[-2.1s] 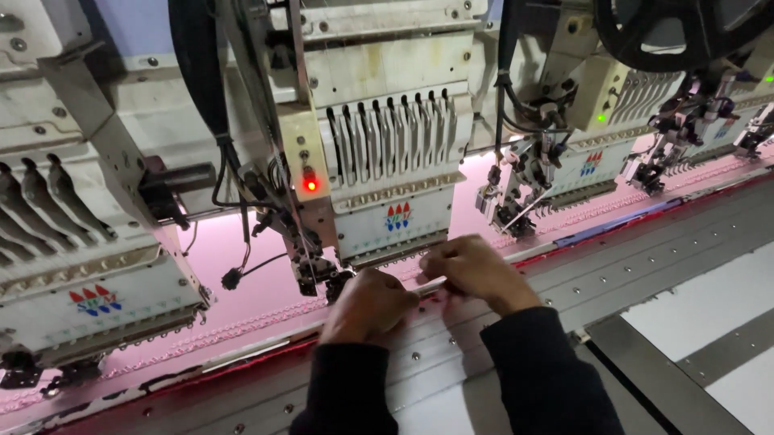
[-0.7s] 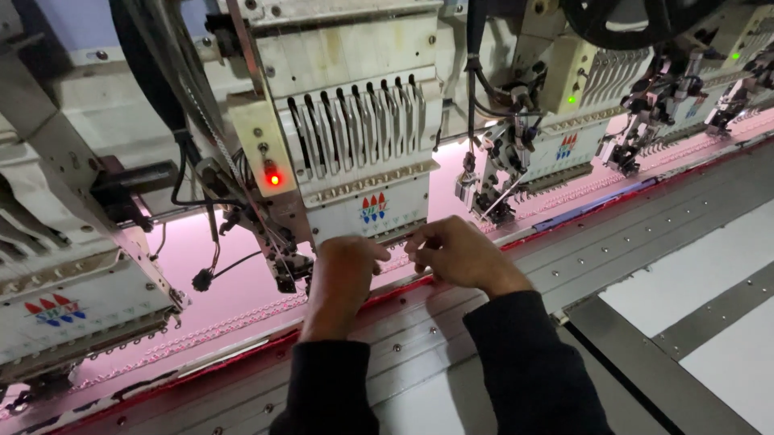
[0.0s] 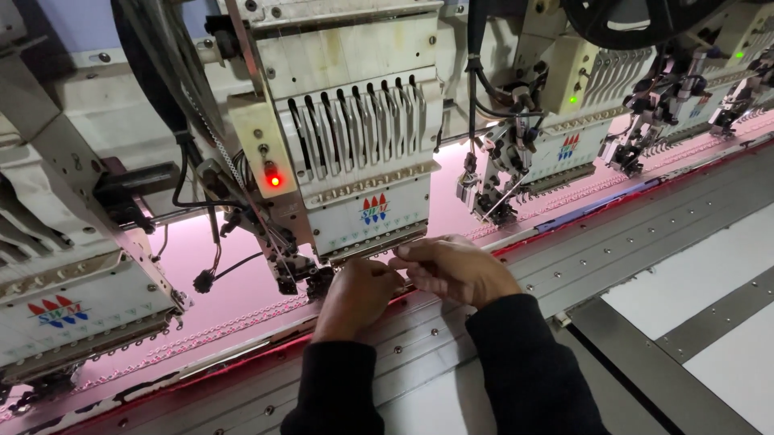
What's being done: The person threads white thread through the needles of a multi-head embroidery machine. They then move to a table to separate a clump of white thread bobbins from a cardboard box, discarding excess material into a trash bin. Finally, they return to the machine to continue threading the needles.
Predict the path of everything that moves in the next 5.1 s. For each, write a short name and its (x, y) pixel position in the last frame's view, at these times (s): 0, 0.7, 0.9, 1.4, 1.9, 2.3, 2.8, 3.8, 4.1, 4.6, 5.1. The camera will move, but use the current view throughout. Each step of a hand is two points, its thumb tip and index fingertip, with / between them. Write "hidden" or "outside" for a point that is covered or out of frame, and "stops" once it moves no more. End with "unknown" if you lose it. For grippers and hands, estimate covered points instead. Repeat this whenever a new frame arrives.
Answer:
left hand: (397, 278)/(405, 283) (402, 262)/(402, 273) (387, 275)/(389, 289) (395, 278)/(393, 278) (394, 277)/(392, 263) (391, 271)/(389, 260) (395, 272)/(391, 260) (394, 273)/(390, 264) (395, 273)/(391, 266) (396, 275)/(390, 268) (398, 263)/(396, 261)
right hand: (400, 250)/(400, 258) (404, 275)/(396, 278) (403, 283)/(395, 282) (401, 282)/(405, 289) (407, 262)/(406, 266) (404, 263)/(402, 267) (398, 260)/(399, 265) stops

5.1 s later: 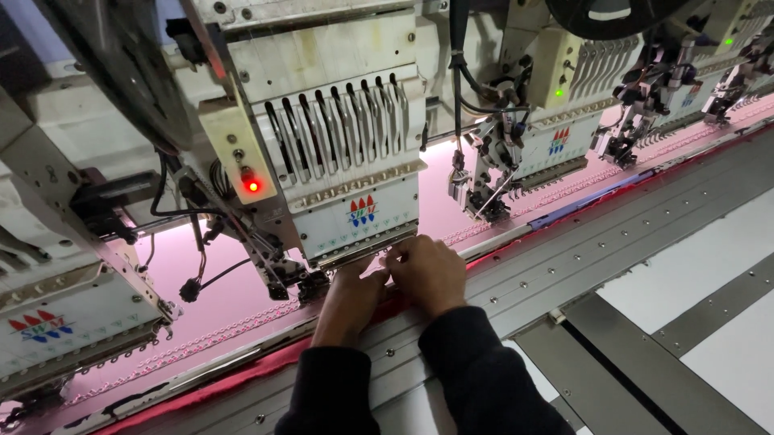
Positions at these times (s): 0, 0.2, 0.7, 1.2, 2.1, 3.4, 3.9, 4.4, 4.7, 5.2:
white thread: (382, 263) (383, 264) (381, 264) (382, 268) (393, 272) (388, 263) (443, 235) (477, 234) (471, 237) (464, 240)
left hand: (389, 263)/(388, 261) (383, 263)/(380, 260) (385, 267)/(375, 264) (375, 264)/(375, 262) (419, 282)/(426, 281) (388, 273)/(393, 275) (449, 238)/(454, 243) (482, 235)/(487, 236) (477, 236)/(480, 238) (476, 238)/(481, 240)
right hand: (388, 259)/(387, 263) (390, 255)/(391, 263) (386, 255)/(391, 259) (388, 271)/(384, 253) (395, 263)/(392, 277) (398, 262)/(395, 257) (516, 210)/(533, 199) (514, 212)/(536, 203) (523, 211)/(515, 223) (541, 182)/(536, 174)

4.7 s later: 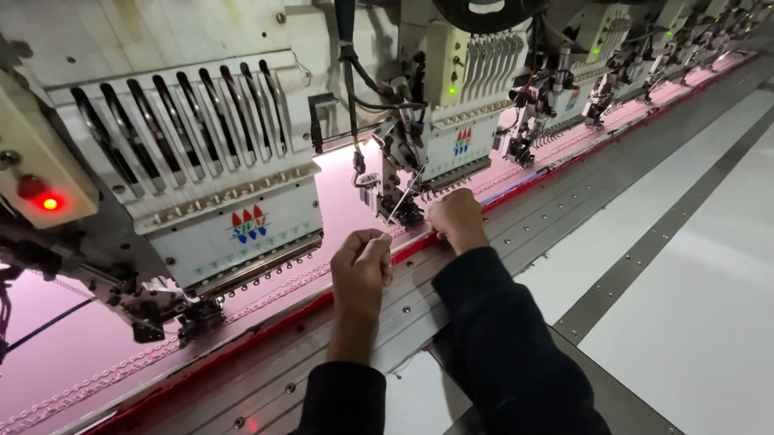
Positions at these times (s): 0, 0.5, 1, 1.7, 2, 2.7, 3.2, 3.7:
white thread: (380, 242) (372, 245) (398, 218) hidden hidden hidden hidden hidden
left hand: (386, 239)/(390, 241) (385, 242)/(390, 244) (398, 216)/(399, 214) outside/(426, 414) outside unknown
right hand: (438, 210)/(430, 223) (448, 181)/(444, 173) (408, 258)/(379, 209) (436, 413)/(405, 375) outside unknown

